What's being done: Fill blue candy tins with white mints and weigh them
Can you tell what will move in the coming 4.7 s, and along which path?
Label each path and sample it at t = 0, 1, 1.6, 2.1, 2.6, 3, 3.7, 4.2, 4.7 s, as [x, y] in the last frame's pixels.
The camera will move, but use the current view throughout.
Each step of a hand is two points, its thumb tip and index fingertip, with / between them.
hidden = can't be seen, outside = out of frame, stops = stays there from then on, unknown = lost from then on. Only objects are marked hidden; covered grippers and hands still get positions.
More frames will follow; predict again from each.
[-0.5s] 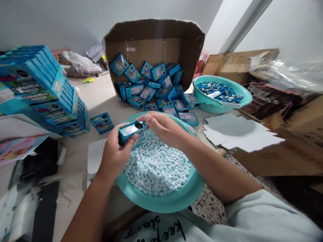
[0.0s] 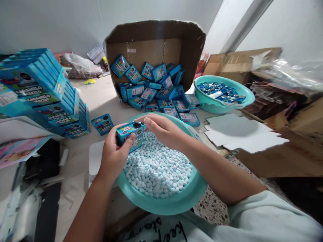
blue candy tin: [130, 136] [125, 132] [96, 146] stops
pinch of white mints: hidden hidden hidden hidden [139, 145] [132, 136] [99, 137] hidden hidden
left hand: [134, 132]/[128, 126] [129, 130]/[120, 123] [99, 145]/[89, 132] [66, 140]/[63, 137] [48, 142]/[49, 140] [53, 138]/[59, 139] [68, 138]/[73, 136] [72, 138]/[79, 136] [65, 140]/[72, 136]
right hand: [142, 117]/[135, 126] [142, 117]/[136, 114] [142, 179]/[134, 156] [142, 168]/[137, 163] [138, 147]/[137, 149] [130, 139]/[129, 137] [101, 136]/[97, 140] [100, 135]/[92, 134] unknown

